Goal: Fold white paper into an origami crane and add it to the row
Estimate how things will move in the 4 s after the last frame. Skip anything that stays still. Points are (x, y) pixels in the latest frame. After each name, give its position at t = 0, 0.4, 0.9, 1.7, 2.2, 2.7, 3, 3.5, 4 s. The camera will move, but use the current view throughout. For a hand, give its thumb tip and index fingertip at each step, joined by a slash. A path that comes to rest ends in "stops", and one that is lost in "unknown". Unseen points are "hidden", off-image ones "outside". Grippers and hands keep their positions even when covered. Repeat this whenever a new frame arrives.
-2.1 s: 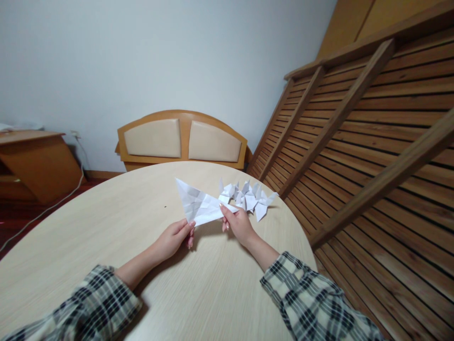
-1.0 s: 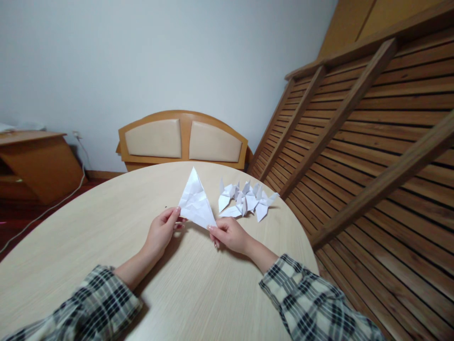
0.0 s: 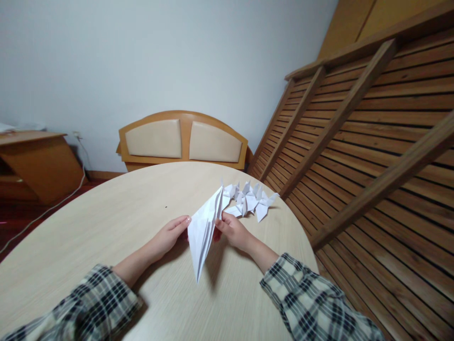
white paper being folded: (203, 228) (205, 227) (212, 225) (205, 228) (201, 224) (197, 225) (197, 224) (203, 222) (200, 241)
right hand: (215, 220)/(213, 227) (211, 222)/(212, 226) (209, 228)/(207, 222) (214, 222)/(204, 208) (218, 226)/(202, 205) (215, 227)/(199, 209) (221, 222)/(203, 210) (225, 215)/(212, 209) (214, 222)/(203, 222)

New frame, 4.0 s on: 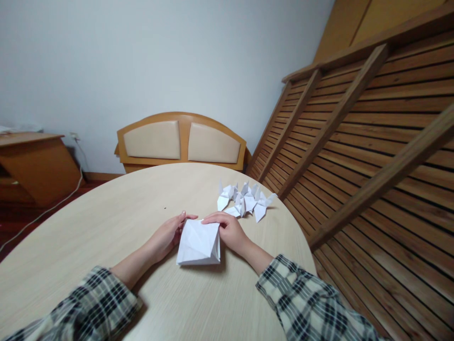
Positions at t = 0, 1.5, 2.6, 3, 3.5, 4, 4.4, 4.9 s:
white paper being folded: (199, 242) (196, 244) (196, 248) (193, 247) (193, 246) (195, 241) (197, 234) (194, 233)
left hand: (190, 212)/(198, 218) (196, 218)/(195, 230) (197, 218)/(194, 227) (192, 216)/(189, 223) (191, 215)/(188, 222) (184, 210)/(186, 216) (193, 218)/(192, 225) (190, 215)/(189, 221)
right hand: (213, 223)/(202, 224) (209, 227)/(200, 226) (208, 231)/(196, 229) (211, 231)/(196, 230) (215, 230)/(196, 229) (214, 228)/(199, 226) (218, 225)/(202, 220) (214, 219)/(204, 219)

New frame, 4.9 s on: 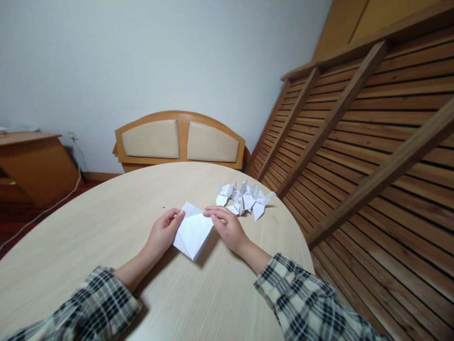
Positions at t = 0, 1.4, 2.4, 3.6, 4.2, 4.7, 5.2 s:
white paper being folded: (192, 231) (202, 220) (198, 215) (189, 212) (189, 213) (191, 215) (193, 218)
left hand: (188, 213)/(188, 219) (186, 212)/(183, 228) (194, 219)/(188, 236) (189, 214)/(191, 218) (189, 215)/(190, 219) (192, 219)/(193, 224) (194, 220)/(193, 224)
right hand: (212, 217)/(203, 217) (214, 206)/(215, 214) (215, 206)/(215, 214) (205, 222)/(203, 208) (205, 221)/(205, 205) (205, 220)/(204, 207) (200, 231)/(201, 223)

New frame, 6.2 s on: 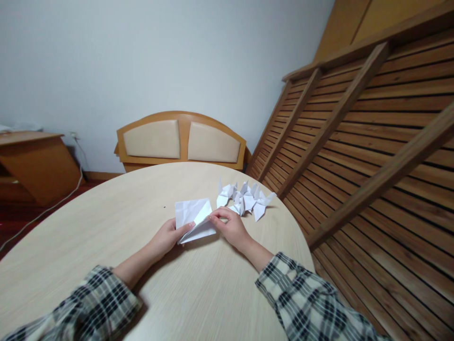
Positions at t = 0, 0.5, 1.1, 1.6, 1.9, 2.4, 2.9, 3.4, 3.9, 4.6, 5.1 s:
white paper being folded: (194, 220) (197, 226) (204, 220) (205, 215) (205, 216) (205, 216) (204, 218) (200, 215) (197, 221) stops
left hand: (196, 224)/(194, 229) (198, 230)/(198, 232) (201, 234)/(202, 227) (196, 225)/(199, 221) (200, 229)/(197, 230) (199, 227)/(197, 231) (199, 228)/(196, 232) (200, 226)/(197, 231) (200, 231)/(198, 234) (201, 232)/(203, 223) (201, 237)/(201, 230)
right hand: (209, 216)/(208, 221) (205, 219)/(208, 225) (211, 212)/(215, 216) (214, 209)/(216, 215) (213, 210)/(217, 216) (212, 211)/(218, 213) (212, 212)/(217, 211) (209, 216)/(223, 192) (203, 222)/(204, 220) (202, 224)/(205, 226) (211, 210)/(218, 224)

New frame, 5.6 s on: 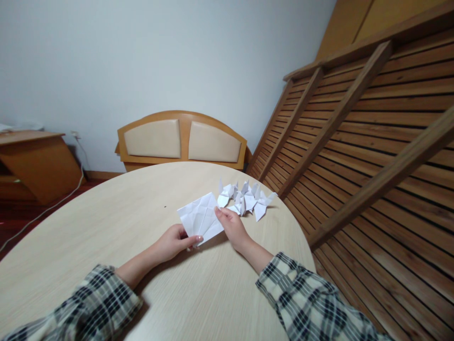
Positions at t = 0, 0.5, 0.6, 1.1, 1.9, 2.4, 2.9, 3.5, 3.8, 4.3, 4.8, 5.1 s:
white paper being folded: (201, 219) (200, 217) (200, 217) (202, 216) (209, 211) (209, 213) (208, 214) (208, 215) (208, 216) (207, 219) (201, 227) (202, 228)
left hand: (203, 237)/(197, 245) (204, 238)/(200, 242) (204, 240)/(200, 244) (205, 240)/(199, 250) (195, 224)/(200, 213) (194, 226)/(200, 217) (191, 222)/(197, 214) (191, 222)/(196, 212) (192, 225)/(196, 215) (198, 231)/(200, 226) (198, 226)/(194, 231) (199, 226)/(195, 227)
right hand: (215, 208)/(217, 222) (207, 217)/(203, 220) (207, 216)/(204, 219) (204, 221)/(201, 213) (212, 210)/(209, 209) (213, 212)/(209, 212) (212, 213)/(208, 212) (210, 215)/(206, 213) (210, 214)/(206, 213) (210, 215)/(206, 215) (202, 229)/(199, 222) (202, 232)/(197, 221)

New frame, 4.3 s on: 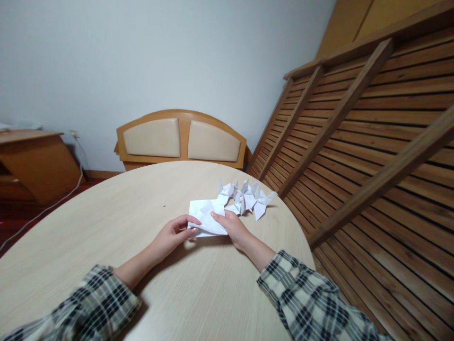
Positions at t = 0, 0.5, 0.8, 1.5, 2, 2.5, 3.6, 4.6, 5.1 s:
white paper being folded: (207, 218) (201, 226) (202, 227) (202, 230) (202, 228) (200, 220) (197, 214) (195, 214) (202, 225)
left hand: (198, 230)/(200, 225) (198, 224)/(194, 230) (199, 224)/(195, 225) (194, 220)/(193, 210) (199, 223)/(200, 232) (194, 219)/(193, 230) (194, 216)/(192, 230) (190, 212)/(192, 219) (196, 219)/(197, 225)
right hand: (210, 213)/(206, 214) (202, 228)/(199, 221) (202, 231)/(197, 220) (200, 235)/(197, 222) (200, 233)/(198, 222) (199, 234)/(197, 224) (200, 226)/(203, 232) (199, 229)/(204, 238) (204, 221)/(203, 223)

